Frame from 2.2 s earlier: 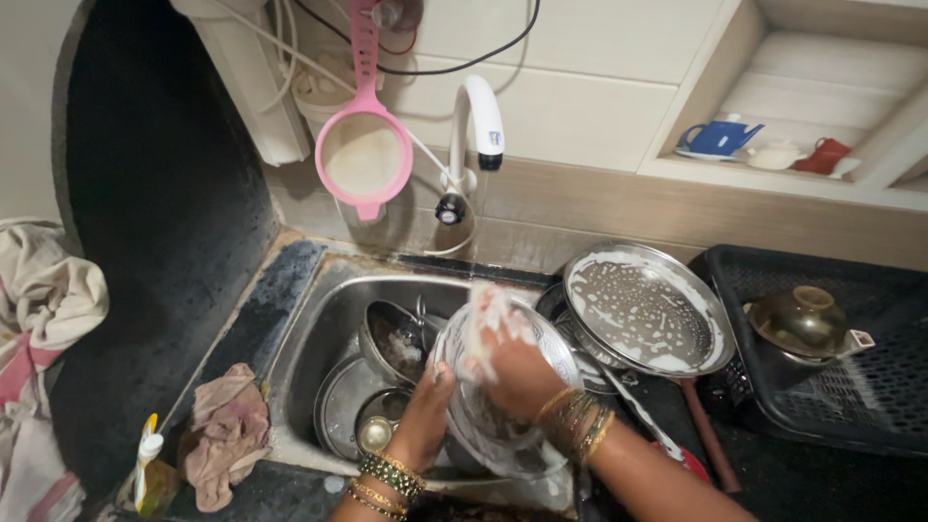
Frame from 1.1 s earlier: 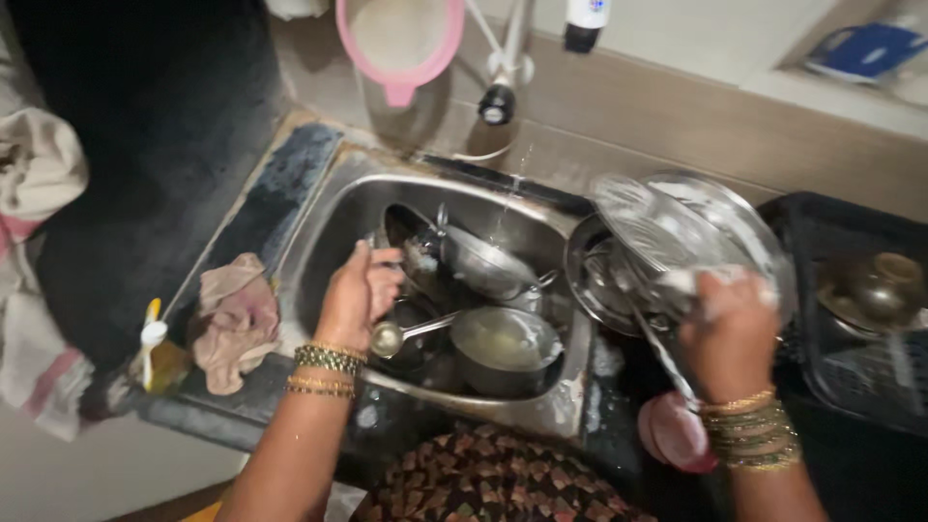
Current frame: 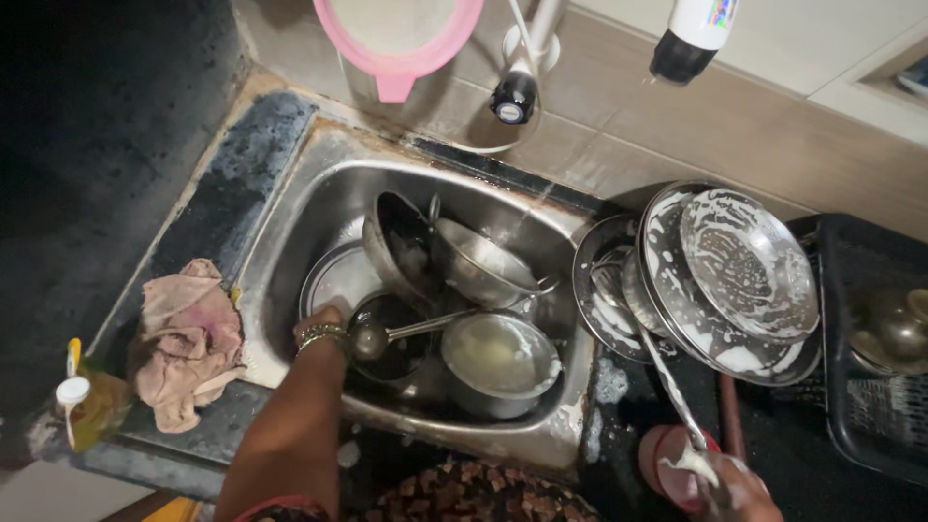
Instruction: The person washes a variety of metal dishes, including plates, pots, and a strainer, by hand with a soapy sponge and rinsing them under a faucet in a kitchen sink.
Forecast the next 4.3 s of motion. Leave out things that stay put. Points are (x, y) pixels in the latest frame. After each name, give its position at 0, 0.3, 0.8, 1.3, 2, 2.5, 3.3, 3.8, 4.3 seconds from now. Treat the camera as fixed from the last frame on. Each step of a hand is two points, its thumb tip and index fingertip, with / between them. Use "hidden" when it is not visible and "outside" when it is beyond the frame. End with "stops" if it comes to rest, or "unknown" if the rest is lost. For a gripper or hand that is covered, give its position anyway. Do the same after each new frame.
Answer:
large rimmed steel plate: (360, 296) (381, 286) (323, 251) (372, 276) (460, 322) (481, 385) (434, 329) (393, 299) (416, 307)
soapy sponge: (702, 468) (687, 454) (693, 462) (719, 464) (674, 422) (490, 281) (352, 400) (341, 404) (396, 438)
left hand: (336, 308)/(323, 322) (329, 307)/(316, 306) (300, 294)/(299, 293) unknown
right hand: (705, 473)/(702, 451) (696, 470)/(687, 444) (702, 482)/(703, 457) (712, 474)/(718, 457) (686, 410)/(666, 398) (429, 369)/(448, 294) (365, 465)/(377, 412) (385, 449)/(380, 431) (402, 465)/(398, 432)

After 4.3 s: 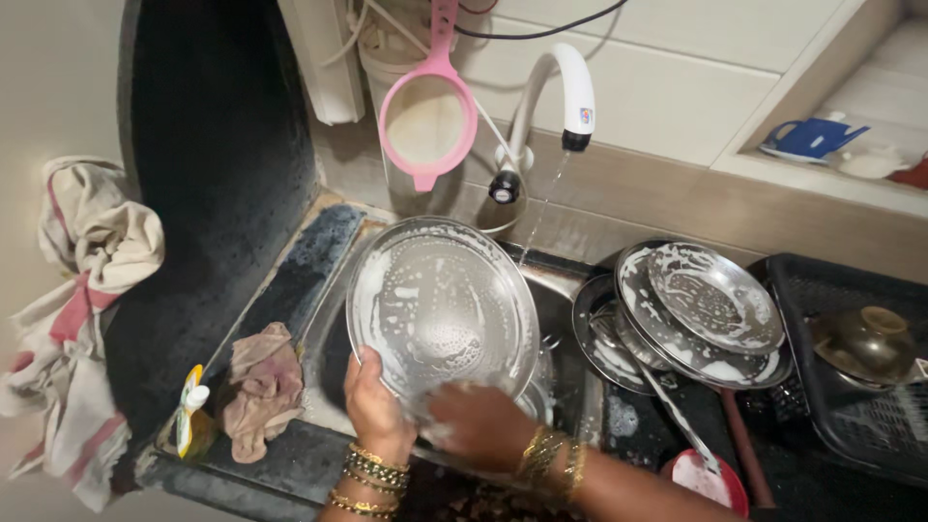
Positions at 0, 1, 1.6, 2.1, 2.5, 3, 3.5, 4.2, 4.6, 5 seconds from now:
large rimmed steel plate: (442, 319) (427, 312) (518, 337) (496, 369) (487, 368) (498, 362) (500, 374) (507, 362) (492, 340) (672, 272)
soapy sponge: (432, 410) (455, 405) (495, 339) (586, 317) (488, 295) (499, 294) (612, 280) (531, 343) (630, 274) (840, 315)
left hand: (364, 352)/(386, 335) (342, 335)/(368, 316) (472, 398)/(461, 383) (408, 407)/(424, 397) (427, 373)/(462, 371) (419, 357)/(473, 343) (406, 421)/(439, 390) (434, 357)/(495, 354) (389, 353)/(437, 330) (403, 307)/(440, 300)
right hand: (437, 429)/(433, 407) (447, 430)/(448, 410) (475, 381)/(476, 354) (582, 278)/(562, 292) (489, 340)/(480, 328) (491, 349)/(488, 329) (597, 293)/(584, 280) (523, 381)/(509, 358) (600, 273)/(601, 254) (744, 328)/(778, 310)

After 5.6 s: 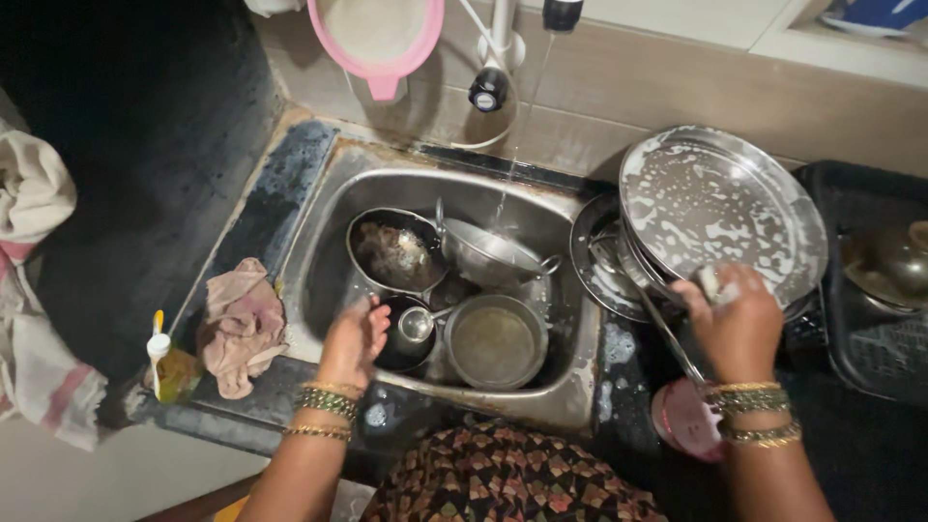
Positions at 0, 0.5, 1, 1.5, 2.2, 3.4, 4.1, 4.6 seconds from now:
soapy sponge: (715, 286) (753, 333) (760, 339) (690, 321) (612, 245) (587, 260) (517, 316) (561, 340)
steel ladle: (431, 318) (432, 319) (429, 300) (405, 280) (550, 315) (530, 303) (481, 285) (477, 286)
left hand: (363, 303)/(376, 304) (421, 313)/(427, 324) (395, 306)/(394, 309) (391, 249)/(402, 251) (529, 341)/(529, 322) (490, 329)/(477, 354) (472, 276)/(473, 263) (465, 262)/(470, 260)
right hand: (679, 285)/(710, 282) (732, 323)/(741, 321) (738, 322)/(746, 325) (671, 318)/(669, 311) (576, 247)/(585, 262) (590, 264)/(582, 250) (520, 311)/(505, 298) (565, 345)/(565, 332)

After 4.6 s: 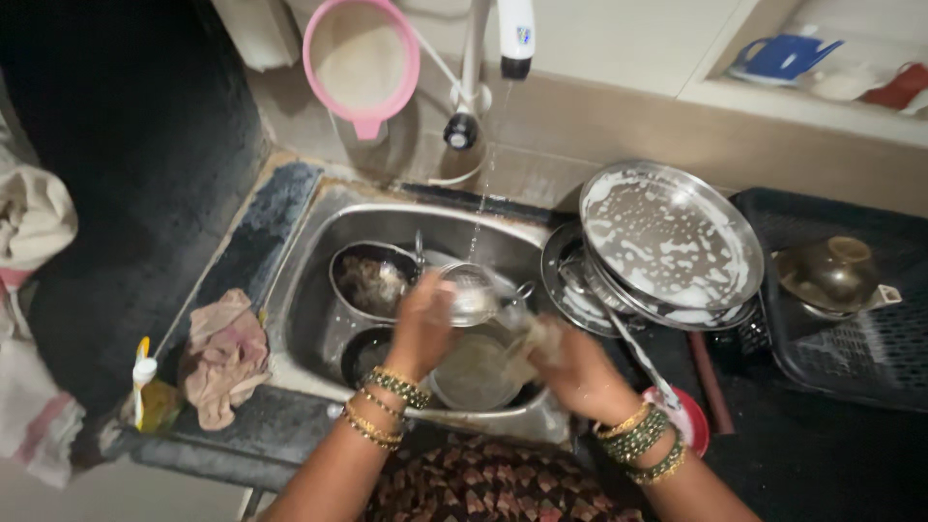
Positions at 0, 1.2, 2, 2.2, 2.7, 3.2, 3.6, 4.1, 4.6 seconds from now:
soapy sponge: (532, 349) (713, 424) (683, 420) (701, 421) (659, 402) hidden hidden hidden hidden
steel ladle: (454, 303) (684, 227) stops
small black bowl: (374, 358) (392, 359) (365, 339) (354, 326) (408, 309) (454, 303) (453, 291) (457, 249) (440, 242)
black tap knob: (461, 132) (461, 132) (461, 132) (461, 132) (461, 132) (461, 132) (451, 124) (442, 114) (454, 125)
left hand: (442, 281)/(447, 281) (420, 390)/(408, 391) (321, 318)/(326, 318) (302, 312)/(313, 311) (421, 347)/(407, 319) (427, 357)/(435, 347) (429, 343)/(432, 333) (437, 299)/(438, 289) (409, 289)/(420, 279)
right hand: (536, 353)/(535, 343) (693, 423)/(692, 408) (686, 435)/(685, 417) (710, 416)/(708, 416) (659, 412)/(671, 394) (511, 249)/(518, 219) (458, 143)/(454, 110) (428, 130)/(431, 119) (461, 295)/(449, 283)

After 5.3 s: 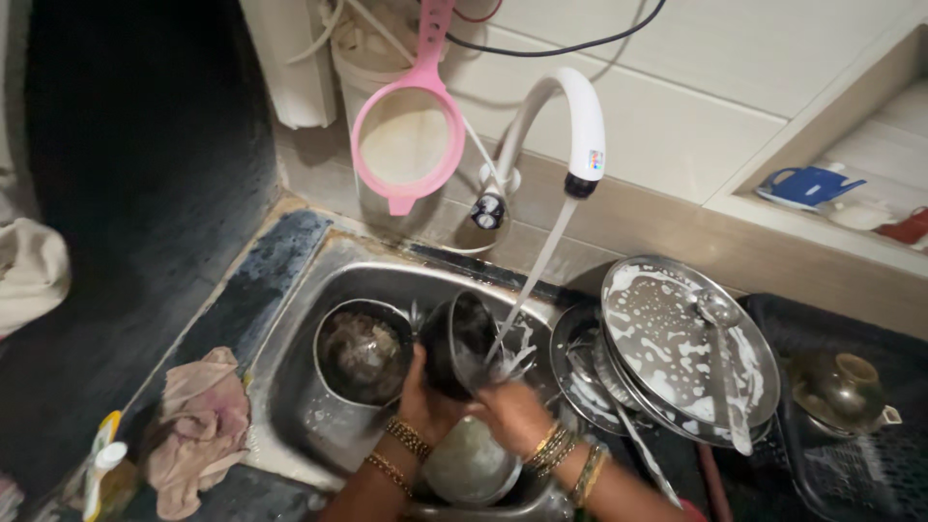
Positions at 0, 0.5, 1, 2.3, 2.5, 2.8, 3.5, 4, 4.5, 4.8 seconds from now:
small black bowl: (461, 345) (467, 370) (463, 371) (467, 354) (473, 374) (465, 375) (471, 348) (466, 365) (484, 358) (493, 357)
left hand: (418, 346)/(465, 346) (420, 361)/(463, 358) (413, 360)/(464, 362) (440, 349)/(447, 336) (448, 352)/(454, 349) (454, 345)/(461, 335) (424, 340)/(463, 344) (415, 331)/(447, 336) (485, 230)/(458, 229) (494, 198)/(475, 211)
right hand: (467, 410)/(468, 395) (457, 428)/(457, 418) (461, 435)/(453, 410) (450, 402)/(478, 313) (457, 390)/(472, 324) (457, 412)/(471, 332) (464, 409)/(455, 382) (471, 416)/(476, 412) (500, 417)/(488, 412) (506, 417)/(501, 416)

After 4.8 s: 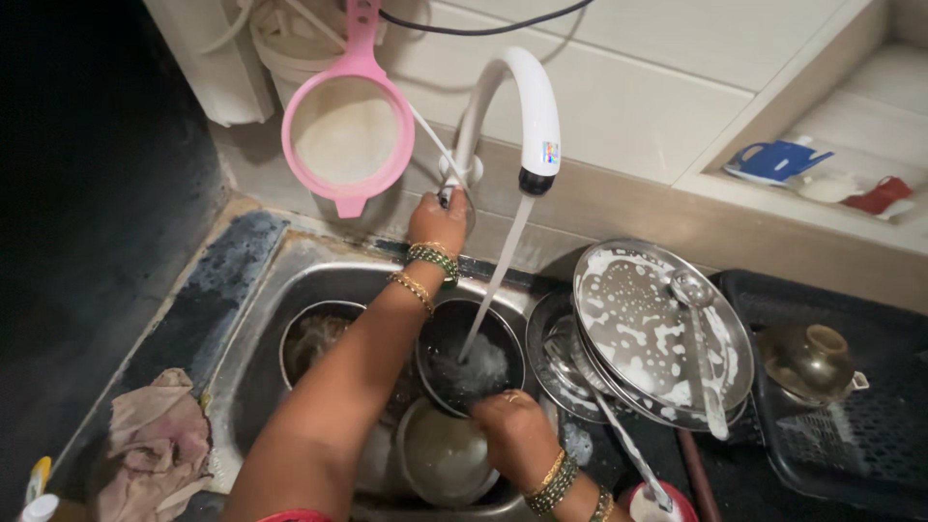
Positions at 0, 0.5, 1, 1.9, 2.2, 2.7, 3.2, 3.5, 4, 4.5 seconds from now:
soapy sponge: hidden hidden (650, 520) outside (668, 518) (542, 429) (574, 441) (553, 503) (502, 476) (551, 457)
small black bowl: (470, 358) (458, 378) (403, 405) (415, 472) (479, 479) (504, 491) (513, 490) (496, 503) outside (465, 460)
left hand: (463, 186)/(445, 201) (439, 251)/(431, 241) (344, 384)/(361, 396) (371, 437)/(378, 434) (430, 443)/(438, 435) (448, 480)/(488, 461) (450, 481)/(500, 462) (453, 478)/(473, 450) (474, 475)/(486, 467) (403, 461)/(415, 464)
right hand: (487, 421)/(481, 420) (495, 391)/(492, 392) (503, 460)/(499, 433) (675, 500)/(658, 494) (674, 511)/(646, 483) (532, 433)/(519, 417) (574, 442)/(540, 404) (556, 488)/(528, 461) (506, 466)/(511, 452) (544, 461)/(530, 428)

